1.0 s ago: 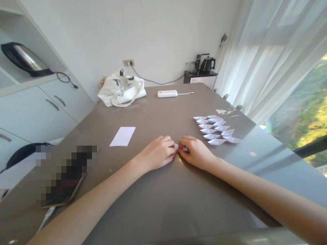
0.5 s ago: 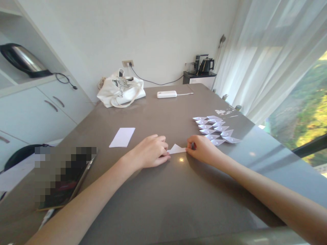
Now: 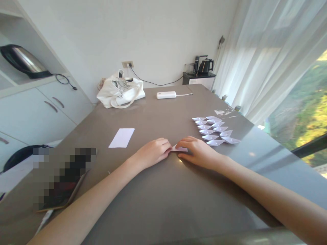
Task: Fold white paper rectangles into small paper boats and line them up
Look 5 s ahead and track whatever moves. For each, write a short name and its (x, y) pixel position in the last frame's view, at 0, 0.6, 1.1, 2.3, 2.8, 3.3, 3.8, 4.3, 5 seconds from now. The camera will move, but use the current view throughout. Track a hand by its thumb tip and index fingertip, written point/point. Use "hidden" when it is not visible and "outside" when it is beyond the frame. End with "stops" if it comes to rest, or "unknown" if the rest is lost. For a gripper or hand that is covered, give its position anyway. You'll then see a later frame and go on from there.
white paper boat (partly folded paper): (176, 149) (180, 145) (179, 148) (181, 145) (181, 149) (174, 140) (179, 142) (178, 143) (180, 147)
left hand: (171, 151)/(170, 152) (179, 148)/(179, 153) (179, 145)/(180, 145) (178, 146)/(178, 139) (180, 150)/(181, 143) (173, 139)/(173, 141) (181, 146)/(176, 145) (175, 147)/(175, 146) (177, 150)/(175, 152)
right hand: (181, 153)/(177, 150) (181, 140)/(183, 143) (179, 143)/(185, 144) (180, 142)/(181, 140) (179, 150)/(179, 143) (179, 142)/(182, 143) (179, 143)/(178, 146) (176, 147)/(176, 145) (179, 148)/(179, 150)

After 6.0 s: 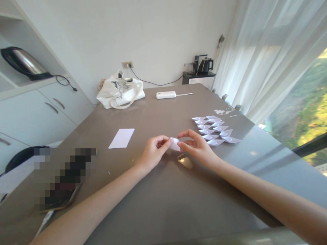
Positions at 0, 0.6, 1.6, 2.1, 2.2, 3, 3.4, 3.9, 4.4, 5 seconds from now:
white paper boat (partly folded paper): (175, 144) (179, 147) (175, 147) (178, 147) (177, 147) (181, 150) (179, 148) (178, 149) (177, 150) (176, 145)
left hand: (174, 140)/(175, 145) (177, 154)/(181, 154) (184, 167)/(190, 166) (176, 145)/(180, 141) (176, 146)/(180, 142) (178, 150)/(179, 151) (179, 145)/(178, 149) (177, 144)/(177, 149) (179, 145)/(178, 149) (176, 143)/(175, 141)
right hand: (178, 144)/(179, 139) (178, 144)/(176, 144) (177, 148)/(178, 150) (179, 141)/(178, 145) (179, 142)/(178, 146) (180, 150)/(179, 148) (178, 146)/(181, 146) (177, 144)/(182, 147) (177, 151)/(179, 146) (179, 145)/(179, 145)

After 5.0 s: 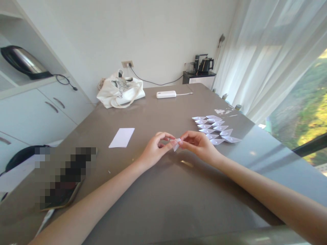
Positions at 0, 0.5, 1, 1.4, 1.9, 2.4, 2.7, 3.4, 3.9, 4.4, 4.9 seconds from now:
white paper boat (partly folded paper): (176, 144) (177, 147) (176, 147) (174, 146) (174, 146) (176, 146) (179, 147) (180, 146) (176, 142) (175, 146) (177, 156)
left hand: (176, 142)/(175, 141) (178, 146)/(174, 144) (178, 145)/(176, 139) (175, 141)/(174, 141) (176, 141)/(174, 141) (176, 141)/(175, 142) (179, 143)/(176, 144) (178, 141)/(176, 143) (173, 139)/(171, 141) (174, 146)/(174, 147) (176, 157)/(177, 158)
right hand: (179, 144)/(179, 145) (177, 146)/(181, 141) (177, 149)/(178, 144) (177, 147)/(176, 144) (177, 145)/(180, 152) (173, 150)/(177, 157) (171, 153)/(175, 156) (171, 150)/(175, 158) (175, 146)/(174, 154) (179, 146)/(176, 141) (180, 159)/(177, 162)

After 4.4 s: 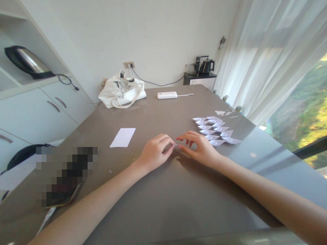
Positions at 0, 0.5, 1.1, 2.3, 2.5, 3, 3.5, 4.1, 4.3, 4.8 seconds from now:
white paper boat (partly folded paper): (175, 146) (177, 156) (177, 156) (177, 155) (177, 155) (178, 155) (177, 154) (176, 142) stops
left hand: (175, 146)/(175, 148) (177, 158)/(177, 158) (175, 156)/(174, 158) (175, 150)/(168, 151) (175, 151)/(170, 151) (174, 151)/(176, 151) (177, 151)/(176, 151) (178, 146)/(176, 141) (178, 146)/(177, 137) (177, 143)/(176, 140)
right hand: (180, 146)/(176, 142) (180, 160)/(178, 162) (181, 156)/(180, 159) (180, 150)/(185, 147) (181, 150)/(186, 148) (187, 147)/(185, 148) (181, 153)/(180, 151) (179, 146)/(177, 143) (179, 144)/(177, 137) (182, 141)/(180, 139)

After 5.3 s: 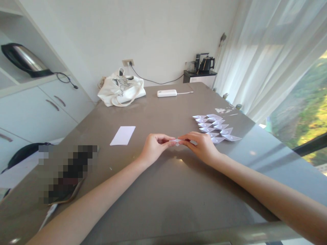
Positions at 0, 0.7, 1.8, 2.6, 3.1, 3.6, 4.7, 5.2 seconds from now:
left hand: (178, 142)/(176, 140) (178, 144)/(177, 144) (177, 141)/(176, 145) (179, 143)/(177, 147) (179, 145)/(175, 149) (178, 143)/(174, 149) (180, 145)/(177, 141) (180, 144)/(178, 140)

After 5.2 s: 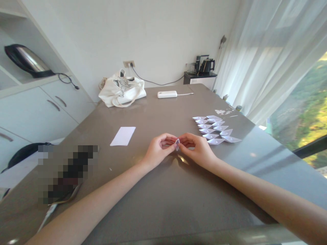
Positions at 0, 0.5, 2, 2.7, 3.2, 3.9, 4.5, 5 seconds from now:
white paper boat (partly folded paper): (177, 144) (177, 144) (178, 145) (177, 144) (177, 137) (177, 136) (177, 140) (174, 142)
left hand: (180, 145)/(178, 141) (179, 143)/(178, 141) (179, 145)/(177, 145) (178, 142)/(177, 144) (172, 135)/(170, 137) (170, 134)/(169, 135) (177, 144)/(179, 143) (178, 144)/(173, 142)
right hand: (178, 145)/(177, 143) (178, 144)/(178, 143) (179, 149)/(182, 141) (178, 143)/(177, 145) (183, 137)/(184, 137) (184, 135)/(188, 137) (179, 145)/(179, 144) (178, 143)/(182, 143)

